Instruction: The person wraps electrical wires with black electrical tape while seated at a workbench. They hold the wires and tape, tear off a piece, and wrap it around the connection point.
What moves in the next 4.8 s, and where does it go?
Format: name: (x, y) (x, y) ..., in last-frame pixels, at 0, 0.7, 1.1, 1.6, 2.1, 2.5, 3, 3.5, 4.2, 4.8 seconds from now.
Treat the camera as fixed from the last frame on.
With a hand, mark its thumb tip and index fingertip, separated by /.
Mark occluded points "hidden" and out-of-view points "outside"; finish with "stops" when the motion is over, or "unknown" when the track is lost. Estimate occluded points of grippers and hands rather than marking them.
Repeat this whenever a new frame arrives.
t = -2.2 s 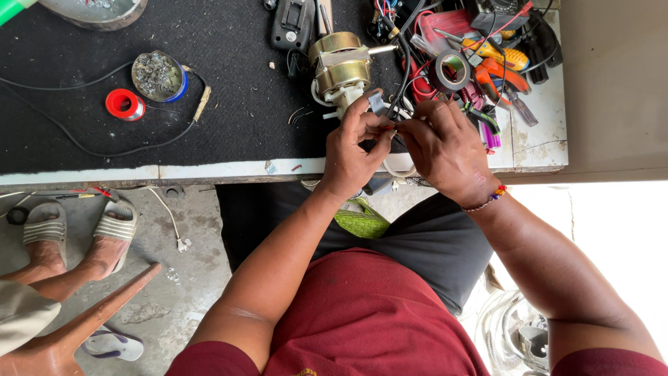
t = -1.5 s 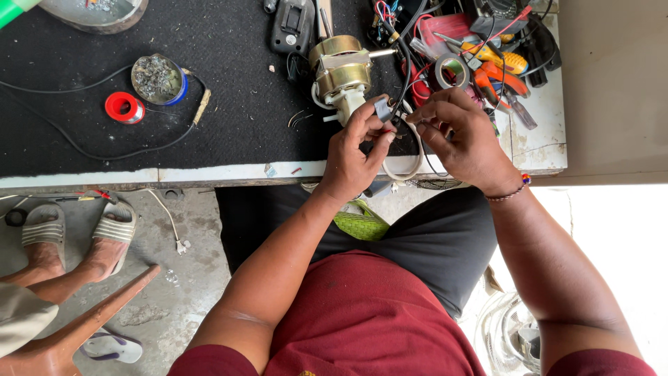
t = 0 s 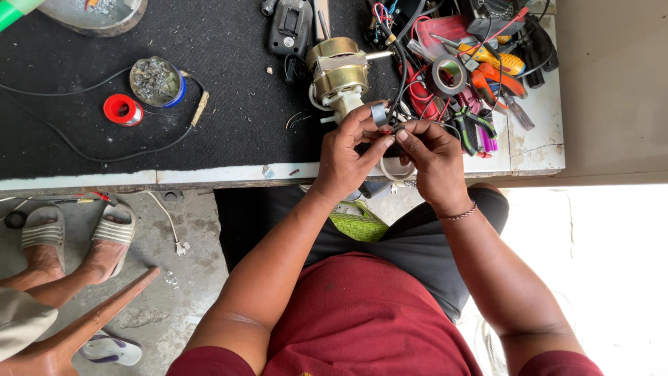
strip of black electrical tape: (400, 129) (397, 130) (418, 127) (408, 132) (416, 137) (423, 140) (431, 145) (425, 145) (397, 127) (400, 128)
right hand: (400, 133)/(400, 131) (398, 133)/(399, 132) (418, 135)/(429, 121) (401, 133)/(394, 133) (395, 131)/(402, 132) (396, 134)/(405, 131) (407, 131)/(401, 126) (394, 135)/(394, 132) (397, 129)/(406, 122) (400, 133)/(423, 116)

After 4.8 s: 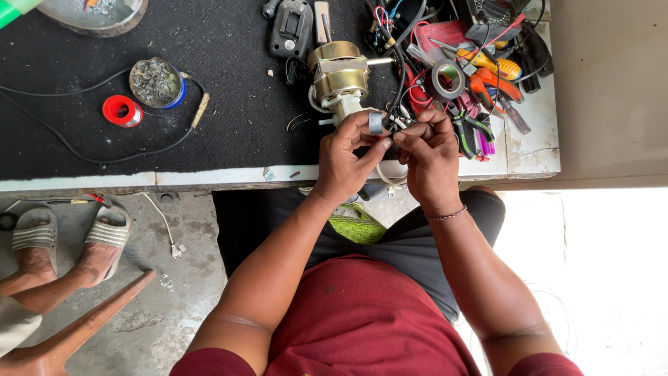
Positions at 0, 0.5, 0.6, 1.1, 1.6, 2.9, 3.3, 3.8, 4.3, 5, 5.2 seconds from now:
strip of black electrical tape: (376, 123) (373, 122) (373, 122) (372, 118) (371, 114) (382, 120) (380, 118) (382, 123) (382, 126) (389, 128) (387, 126)
strip of black electrical tape: (399, 132) (405, 137) (406, 134) (401, 137) (403, 141) (420, 136) (402, 138) (398, 139) stops
right hand: (399, 136)/(422, 119) (408, 139)/(409, 136) (403, 143)/(402, 135) (401, 135)/(395, 134) (401, 132)/(400, 133) (410, 137)/(404, 123) (401, 135)/(396, 134) stops

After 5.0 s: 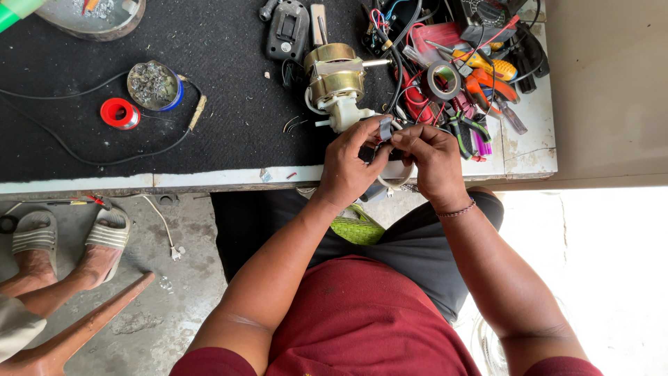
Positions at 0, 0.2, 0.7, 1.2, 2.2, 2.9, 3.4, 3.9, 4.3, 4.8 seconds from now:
strip of black electrical tape: (395, 138) (393, 137) (406, 128) (409, 130) (394, 135) (397, 135) (396, 137) (395, 136) (391, 135) hidden
left hand: (392, 141)/(389, 116) (388, 141)/(387, 115) (383, 138)/(381, 110) (384, 140)/(381, 112) (385, 137)/(383, 113) (387, 141)/(382, 109) (384, 142)/(380, 110) (382, 140)/(379, 109) (382, 140)/(377, 107) (386, 142)/(389, 105)
right hand: (395, 138)/(398, 137) (394, 135)/(396, 134) (413, 137)/(411, 125) (397, 138)/(393, 135) (396, 138)/(397, 135) (396, 141)/(397, 122) (399, 136)/(401, 133) (392, 139)/(395, 125) (391, 134)/(390, 131) (399, 126)/(404, 106)

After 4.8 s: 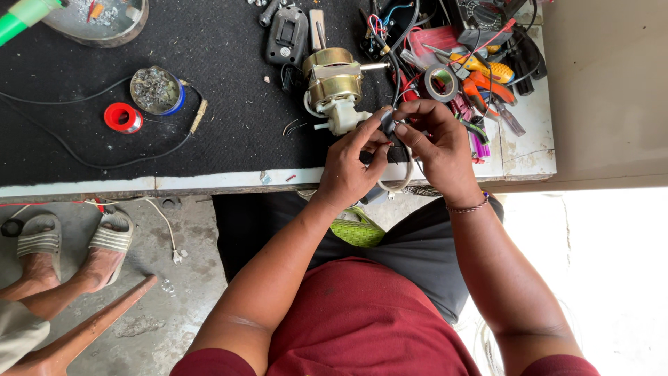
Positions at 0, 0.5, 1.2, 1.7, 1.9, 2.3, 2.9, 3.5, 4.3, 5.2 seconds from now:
strip of black electrical tape: (388, 124) (398, 125) (406, 139) (408, 140) (406, 146) hidden hidden hidden hidden (403, 131)
left hand: (384, 144)/(386, 107) (389, 146)/(397, 113) (385, 145)/(385, 108) (383, 143)/(382, 109) (383, 144)/(382, 107) (384, 149)/(389, 111) (384, 144)/(394, 116) (390, 145)/(393, 136) (390, 142)/(390, 136) (385, 138)/(387, 134)
right hand: (396, 128)/(401, 108) (405, 128)/(419, 104) (402, 146)/(404, 135) (407, 145)/(406, 133) (396, 142)/(395, 128) (396, 141)/(393, 137) (398, 137)/(396, 134) (401, 141)/(402, 138) (398, 136)/(397, 132) (406, 140)/(418, 114)

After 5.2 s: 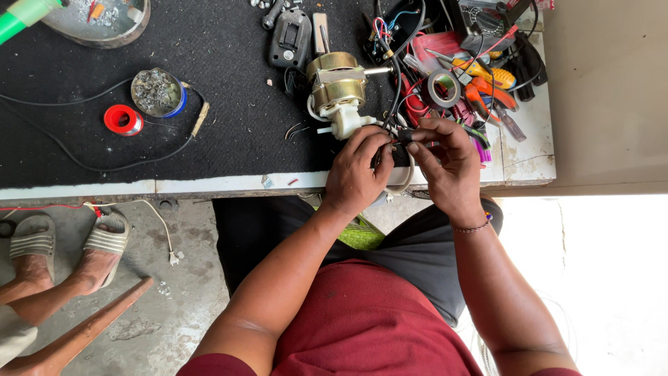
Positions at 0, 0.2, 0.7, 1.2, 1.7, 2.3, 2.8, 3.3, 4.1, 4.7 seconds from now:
strip of black electrical tape: (406, 136) (406, 135) (406, 138) (412, 141) (408, 148) (419, 142) (415, 142) (402, 141) (395, 144) hidden
left hand: (388, 143)/(390, 139) (389, 144)/(391, 139) (390, 144)/(391, 139) (393, 145)/(393, 138) (391, 145)/(391, 140) (391, 145)/(392, 139) (391, 144)/(392, 139) (391, 144)/(390, 139) (389, 146)/(390, 122) (366, 158)/(375, 155)
right hand: (409, 145)/(421, 119) (410, 145)/(418, 120) (405, 150)/(409, 127) (407, 144)/(403, 127) (398, 141)/(402, 136) (415, 146)/(421, 115) (416, 151)/(414, 122) (403, 142)/(404, 135) (399, 146)/(395, 139) (408, 137)/(405, 134)

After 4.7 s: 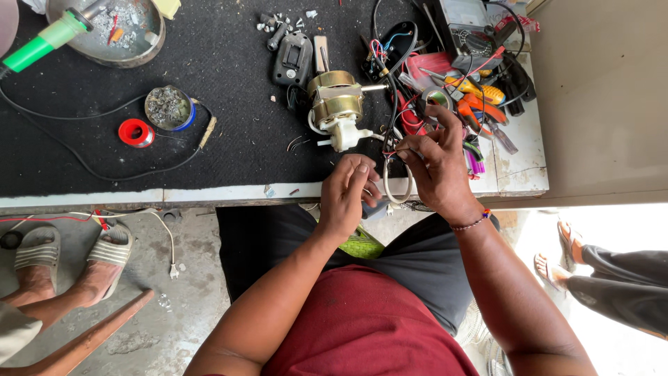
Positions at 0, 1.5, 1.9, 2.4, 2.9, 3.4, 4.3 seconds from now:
left hand: (363, 168)/(372, 164) (391, 153)/(389, 155) (393, 164)/(386, 157) (392, 158)/(390, 143) (382, 153)/(382, 149) stops
right hand: (402, 147)/(399, 144) (399, 146)/(397, 145) (398, 150)/(398, 149) (401, 150)/(401, 148) (403, 155)/(401, 137) (409, 161)/(412, 129) (391, 152)/(371, 131)

